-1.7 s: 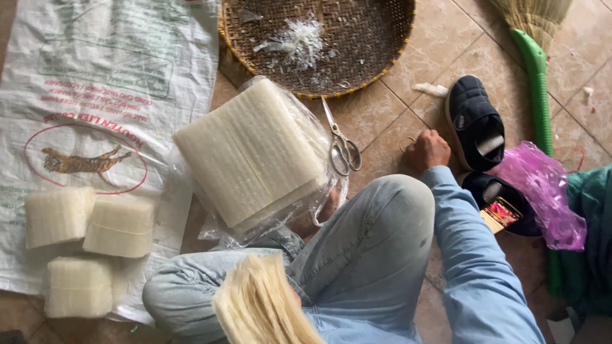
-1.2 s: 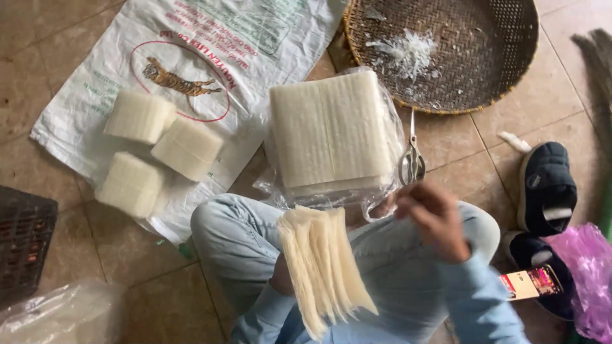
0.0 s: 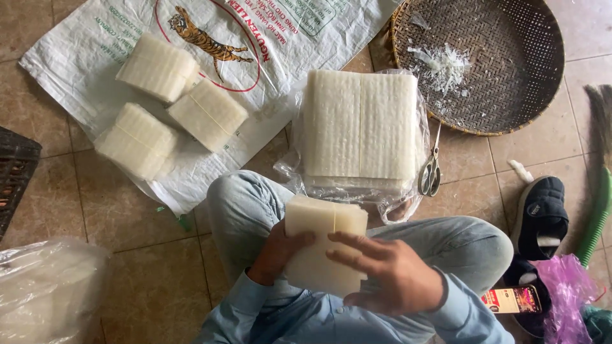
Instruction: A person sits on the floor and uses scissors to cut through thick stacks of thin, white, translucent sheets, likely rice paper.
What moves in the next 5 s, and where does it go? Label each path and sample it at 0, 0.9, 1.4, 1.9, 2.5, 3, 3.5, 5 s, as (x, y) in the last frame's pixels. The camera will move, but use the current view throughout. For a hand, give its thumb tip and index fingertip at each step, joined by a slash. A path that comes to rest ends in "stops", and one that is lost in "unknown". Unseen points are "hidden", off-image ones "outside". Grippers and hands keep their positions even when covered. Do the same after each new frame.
small square bundle of rice paper: (325, 246) (321, 218) (259, 192) outside (61, 110) (148, 80) stops
yellow rubber band: (335, 222) (335, 223) (297, 193) (35, 79) hidden hidden hidden hidden
yellow rubber band: (361, 128) (361, 128) (361, 128) (361, 128) (361, 128) (361, 128) (361, 128) (370, 109)
left hand: (310, 239)/(312, 220) (312, 222)/(306, 208) (277, 198)/(269, 187) (2, 76)/(29, 100) (41, 128)/(55, 125) (273, 148)/(267, 134) (320, 138)/(302, 130) (321, 159)/(315, 157)
right hand: (345, 302)/(332, 250) (355, 333)/(342, 283) (338, 282)/(340, 258) unknown

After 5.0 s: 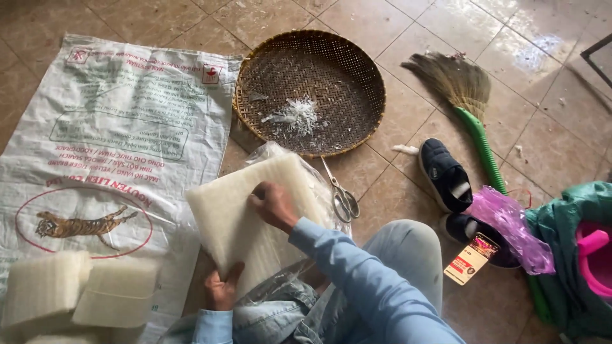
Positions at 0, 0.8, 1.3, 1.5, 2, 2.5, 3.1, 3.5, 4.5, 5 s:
stack of rice paper sheets: (256, 222) (257, 229) (262, 228) (261, 225) (234, 214) (241, 224) (255, 215) (249, 217) (254, 213) (251, 220)
yellow rubber band: (251, 201) (245, 201) (260, 152) (280, 143) (335, 174) (372, 196) (367, 194) stops
left hand: (241, 268)/(236, 268) (214, 244)/(212, 232) (232, 236)/(225, 232) (228, 241)/(222, 235) (209, 240)/(196, 234) (205, 237)/(193, 225) (218, 217)/(187, 228) (226, 253)/(200, 255) (234, 252)/(207, 243) (235, 251)/(222, 252)
right hand: (254, 199)/(254, 195) (242, 200)/(243, 195) (261, 138)/(260, 133) (279, 121)/(282, 117) (319, 163)/(316, 159) (367, 187)/(365, 181) (303, 209)/(305, 191) (292, 221)/(300, 199) (298, 219)/(309, 199) (299, 221)/(308, 204)

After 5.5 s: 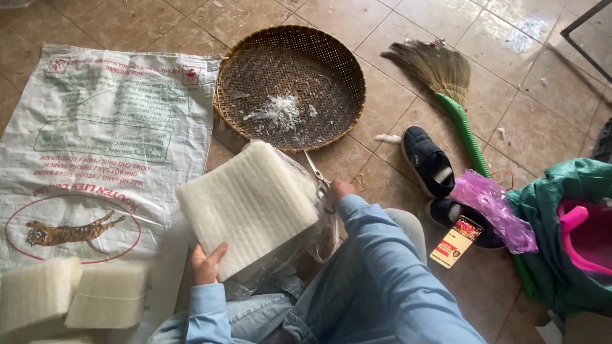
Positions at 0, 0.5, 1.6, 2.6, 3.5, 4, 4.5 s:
metal scissors: (320, 182) (315, 179) (279, 269) (279, 267) (271, 253) (266, 252) (258, 243)
left hand: (224, 247)/(215, 237) (227, 241)/(213, 239) (232, 242)/(220, 240) (235, 244)/(223, 242) stops
right hand: (329, 196)/(334, 194) (325, 203)/(332, 196) (286, 277)/(290, 290) (285, 280)/(297, 297) (278, 256)/(282, 278) (273, 255)/(279, 276) (267, 244)/(275, 267)

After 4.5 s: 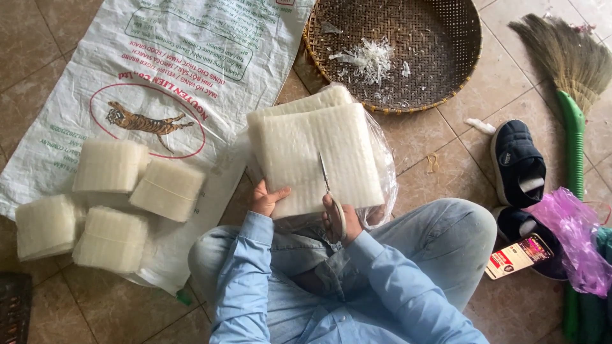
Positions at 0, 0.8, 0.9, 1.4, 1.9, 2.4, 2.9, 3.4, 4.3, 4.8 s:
stack of rice paper sheets: (320, 160) (321, 162) (319, 162) (315, 161) (315, 161) (312, 162) (288, 170) (287, 171) (321, 182) (296, 167)
metal scissors: (330, 194) (335, 194) (332, 185) (325, 178) (321, 162) (320, 154) (317, 150) (315, 145) (370, 173) (365, 212)
left hand: (292, 188)/(281, 181) (287, 176)/(278, 168) (287, 177)/(278, 169) (284, 177)/(274, 169) (284, 178)/(275, 171) (285, 179)/(276, 172) (283, 179)/(274, 173) (279, 180)/(270, 174) (298, 215)/(288, 213) (272, 184)/(258, 179)
right hand: (326, 195)/(326, 219) (335, 196)/(333, 223) (334, 186)/(329, 208) (321, 180)/(321, 199) (317, 163)/(317, 182) (315, 149)/(316, 176) (308, 148)/(312, 170) (311, 145)/(317, 170) (341, 187)/(343, 183) (351, 230)/(354, 238)

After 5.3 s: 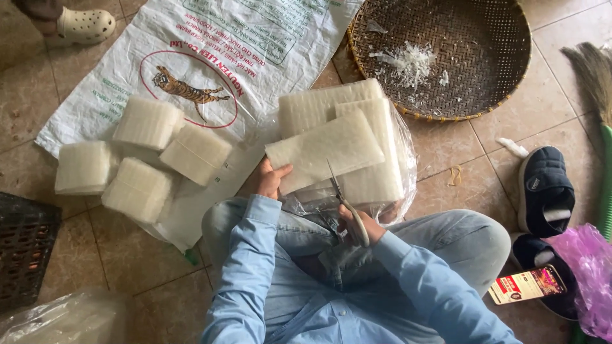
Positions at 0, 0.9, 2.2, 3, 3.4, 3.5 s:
stack of rice paper sheets: (324, 152) (327, 155) (325, 160) (300, 171) (294, 168) (295, 164)
metal scissors: (342, 201) (340, 201) (335, 184) (330, 167) (334, 165) (356, 167)
right hand: (337, 208)/(338, 227) (334, 208)/(341, 230) (329, 186)/(335, 211) (327, 167)/(332, 198) (332, 170)/(338, 194) (344, 168)/(349, 180)

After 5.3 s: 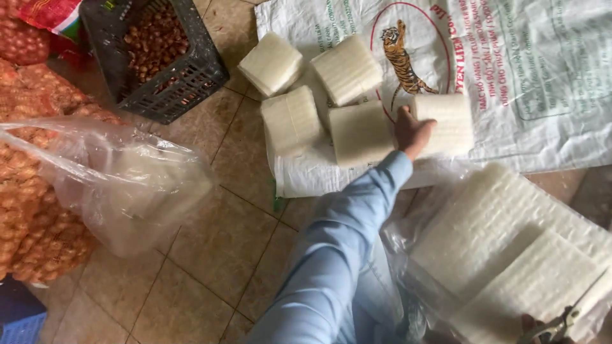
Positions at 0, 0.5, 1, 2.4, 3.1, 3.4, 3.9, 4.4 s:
rectangular half stack of rice paper: (526, 291) (526, 291) (526, 279) (502, 276) (498, 263) (475, 236) (497, 239) (496, 251)
metal scissors: (569, 315) (565, 313) (583, 323) (516, 312) (497, 298) (495, 336) (495, 342) (473, 301)
left hand: (436, 121)/(411, 109) (440, 151)/(417, 130) (450, 306)/(436, 287) (457, 286)/(460, 278) (465, 273)/(442, 246) (445, 231)/(437, 208) (456, 230)/(451, 214) (453, 244)/(445, 225)
right hand: (547, 323)/(555, 323) (532, 314)/(541, 312) (546, 315)/(563, 333) (487, 304)/(492, 312) (474, 292)/(478, 301) (481, 338)/outside outside (466, 309)/(444, 311)

